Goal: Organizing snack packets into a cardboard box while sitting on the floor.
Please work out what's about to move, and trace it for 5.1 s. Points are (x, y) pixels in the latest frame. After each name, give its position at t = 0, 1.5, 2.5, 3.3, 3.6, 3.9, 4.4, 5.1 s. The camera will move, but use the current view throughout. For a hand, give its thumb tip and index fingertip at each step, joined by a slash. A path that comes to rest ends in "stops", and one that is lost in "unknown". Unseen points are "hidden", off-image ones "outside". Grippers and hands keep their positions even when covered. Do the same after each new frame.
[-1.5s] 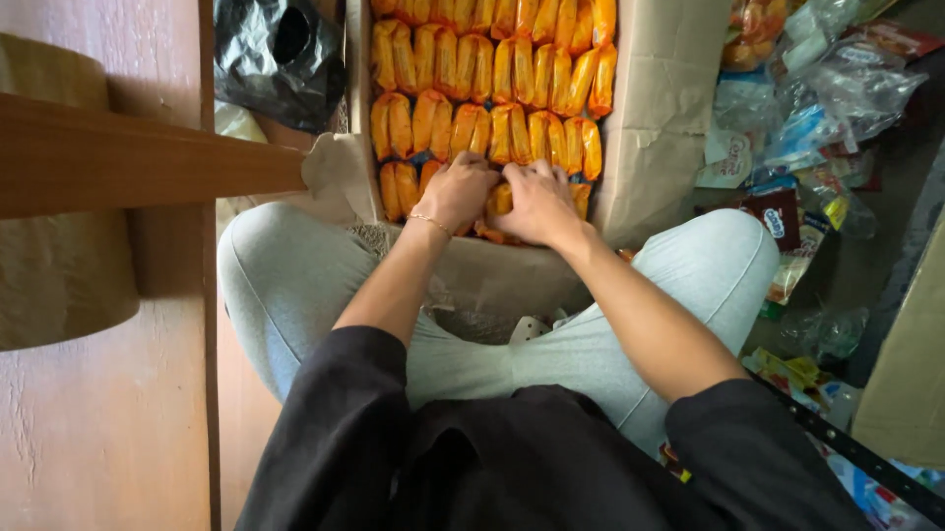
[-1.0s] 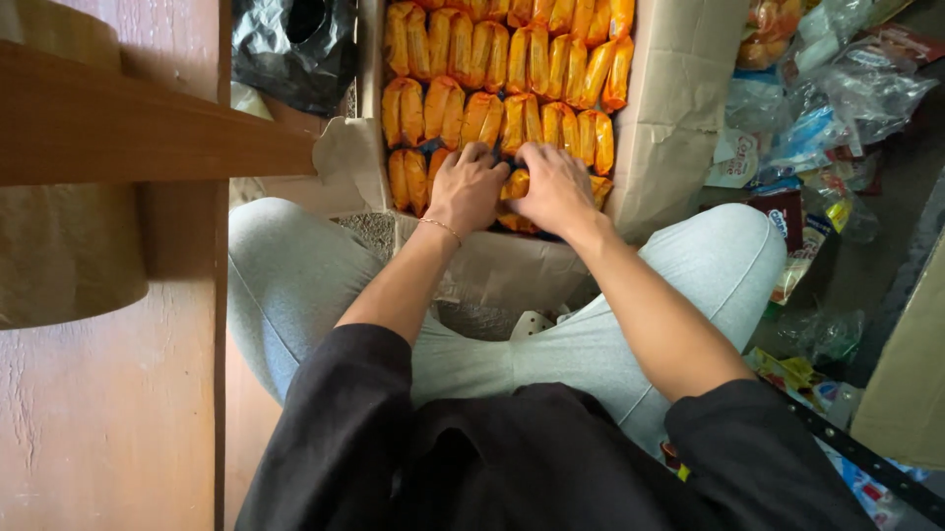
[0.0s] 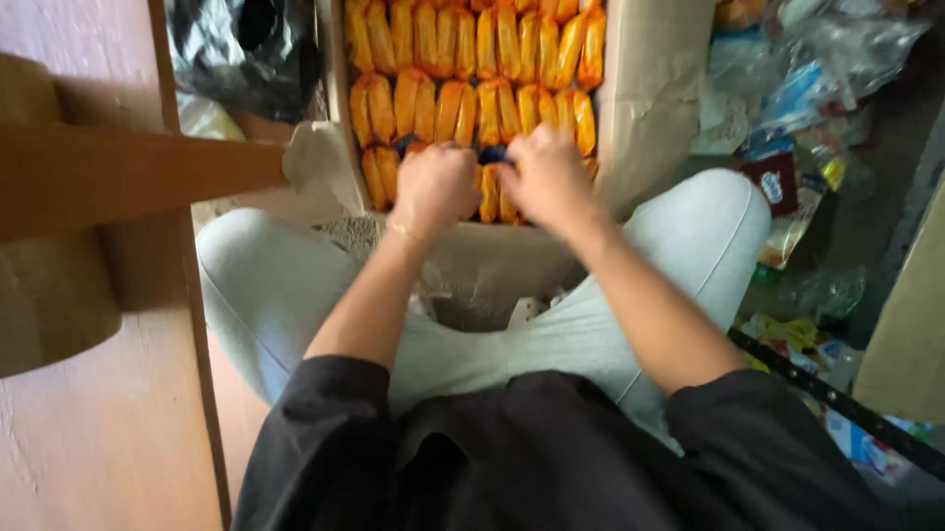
clear plastic snack bag: hidden hidden hidden hidden hidden hidden (698, 143) (599, 81)
folded row of orange snack packets: (490, 192) (457, 206) (480, 206) (483, 185) (478, 187) (473, 185) (482, 180) (456, 212)
left hand: (469, 188)/(464, 176) (449, 202)/(415, 190) (480, 213)/(452, 229) (481, 196)/(455, 210) (477, 194)/(451, 211) (471, 193)/(446, 209) (479, 189)/(462, 199) (599, 99)/(593, 48)
right hand: (500, 173)/(514, 156) (441, 207)/(486, 236) (584, 102)/(581, 93) (654, 84)/(663, 78) (634, 131)/(635, 113) (623, 166)/(631, 137) (713, 176)/(700, 171) (616, 202)/(666, 136)

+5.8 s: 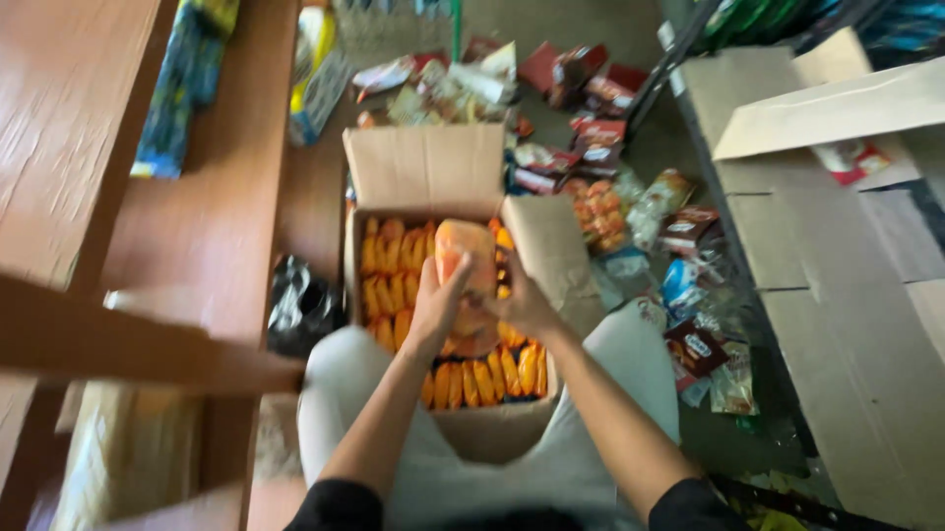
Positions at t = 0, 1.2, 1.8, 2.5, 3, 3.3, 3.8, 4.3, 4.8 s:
clear plastic snack bag: (467, 283) (479, 326) (480, 327) (490, 337) (490, 334) (490, 337) (505, 345) (458, 282) (427, 312)
strip of orange snack packets: hidden hidden hidden hidden hidden hidden hidden (492, 282) (503, 262)
left hand: (466, 261)/(459, 259) (491, 313)/(479, 307) (473, 304)/(484, 302) (481, 321)/(485, 308) (486, 326)/(475, 282) (479, 328)/(474, 289) (469, 367)/(485, 329) (404, 300)/(431, 266) (383, 282)/(425, 287)
right hand: (475, 294)/(490, 246) (488, 318)/(501, 268) (516, 292)/(507, 278) (515, 292)/(504, 285) (498, 302)/(496, 299) (490, 311)/(496, 317) (560, 268)/(551, 275) (519, 271)/(515, 270) (466, 320)/(463, 295)

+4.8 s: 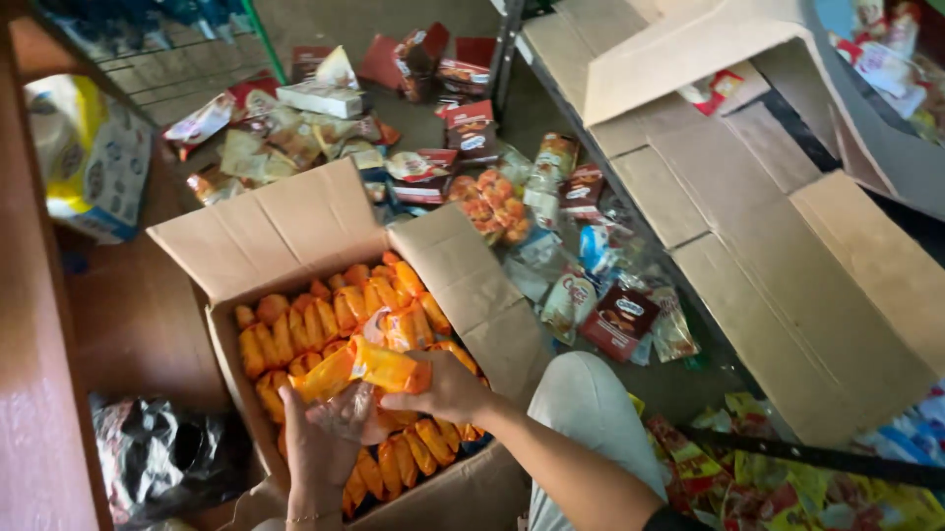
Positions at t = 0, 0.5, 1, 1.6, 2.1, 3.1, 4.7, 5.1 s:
clear plastic snack bag: (347, 398) (311, 397) (296, 378) (347, 389) (342, 420) (230, 376) (524, 145) (524, 145)
strip of orange snack packets: (387, 369) (471, 290) (553, 288) (525, 281) stops
strip of orange snack packets: hidden hidden (325, 370) (364, 386) (364, 386) (470, 300) (365, 324) (365, 324)
left hand: (279, 389)/(336, 367) (248, 407)/(277, 399) (203, 401)/(221, 416) (278, 398)/(288, 365) (288, 440)/(317, 387) (230, 407)/(236, 403) unknown
right hand: (386, 409)/(376, 375) (560, 255)/(524, 238) (559, 252)/(552, 255) (384, 429)/(365, 380) (369, 420)/(355, 373) (494, 263)/(492, 266) (428, 281)/(423, 277) (431, 280)/(428, 279)

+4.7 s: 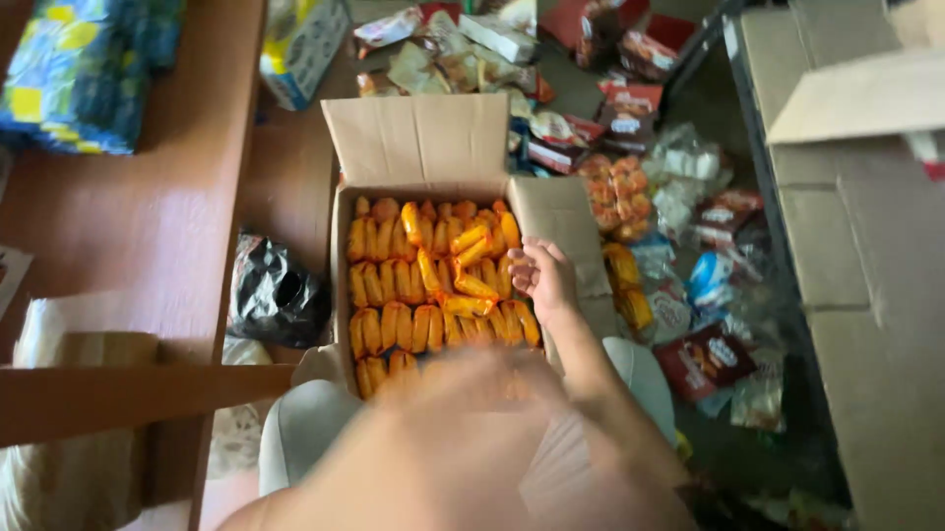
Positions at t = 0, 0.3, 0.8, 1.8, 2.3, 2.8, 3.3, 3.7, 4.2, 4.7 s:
strip of orange snack packets: (458, 263) (458, 263) (454, 237) (433, 267) (443, 287) (459, 284) (485, 280) (495, 278) (487, 281) (495, 291)
right hand: (530, 245)/(526, 240) (533, 245)/(531, 243) (508, 269)/(510, 261) (454, 330)/(453, 304) (461, 314)/(459, 305) (486, 261)/(478, 269) (533, 248)/(522, 255) (540, 246)/(526, 246) (533, 245)/(521, 250) (531, 254)/(520, 269)

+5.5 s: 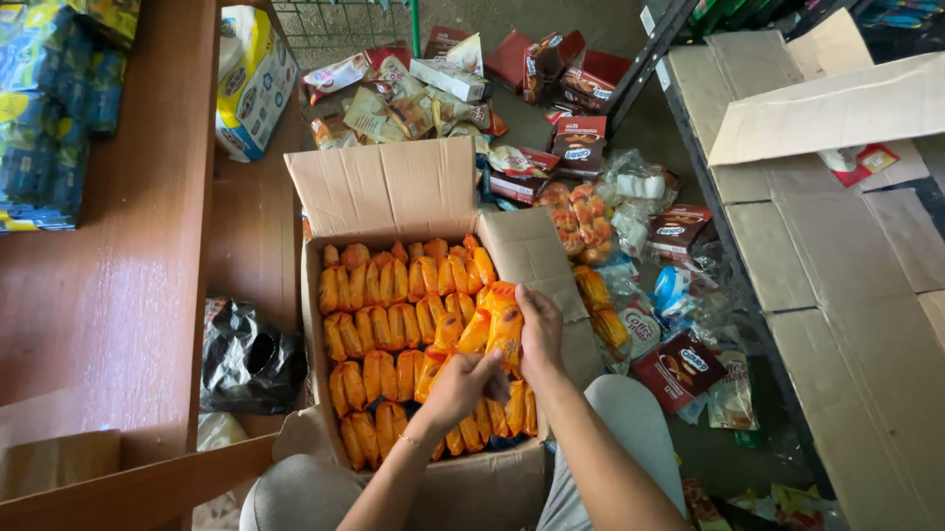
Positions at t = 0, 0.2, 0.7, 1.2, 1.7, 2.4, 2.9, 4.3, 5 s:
strip of orange snack packets: (481, 329) (486, 327) (486, 329) (487, 332) (477, 331) (476, 316) (489, 331) (477, 331) (465, 353)
left hand: (495, 350)/(501, 385) (508, 351)/(504, 392) (512, 362)/(509, 392) (516, 368)/(509, 399) (500, 362)/(496, 384) (448, 338)/(459, 370) (490, 354)/(491, 388) (498, 355)/(495, 346) (471, 357)/(470, 362)
right hand: (523, 287)/(512, 294) (527, 285)/(516, 297) (521, 290)/(509, 299) (522, 292)/(510, 297) (506, 292)/(500, 306) (504, 279)/(496, 286) (501, 286)/(500, 295) (500, 306)/(497, 311) (464, 350)/(462, 336)

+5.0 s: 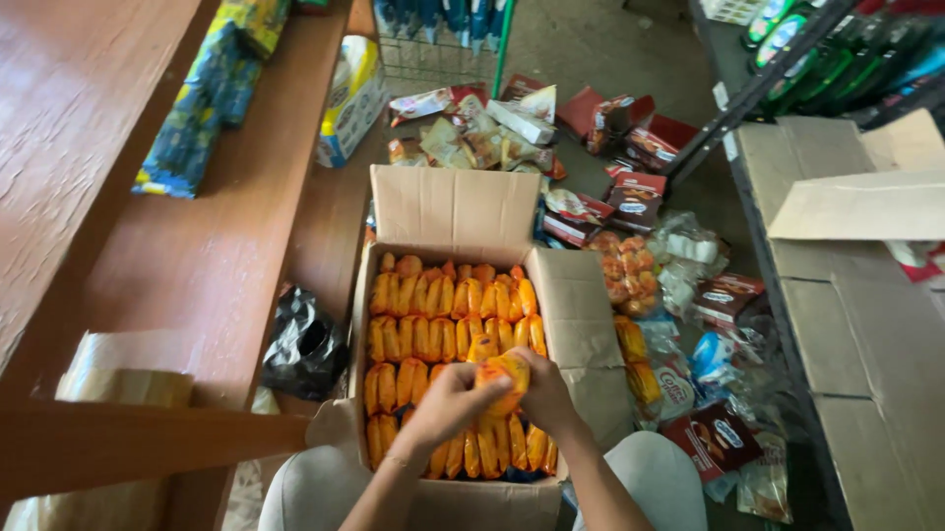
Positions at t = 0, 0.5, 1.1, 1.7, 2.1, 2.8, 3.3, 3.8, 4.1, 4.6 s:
strip of orange snack packets: (499, 381) (506, 366) (418, 355) (481, 368) (491, 391) (464, 365) (479, 354) (457, 330) (450, 330) (494, 349)
left hand: (505, 385)/(502, 391) (518, 410)/(505, 338) (400, 334)/(422, 317) (474, 372)/(494, 367) (479, 363)/(507, 375) (442, 342)/(477, 324) (435, 310)/(480, 322) (404, 308)/(453, 298) (387, 304)/(443, 296) (445, 318)/(505, 323)
right hand: (498, 377)/(498, 363) (496, 370)/(493, 355) (465, 411)/(465, 377) (518, 355)/(515, 347) (517, 371)/(513, 364) (493, 384)/(495, 367) (518, 350)/(511, 344) (493, 373)/(504, 325) (507, 355)/(517, 328) (532, 339)/(531, 322)

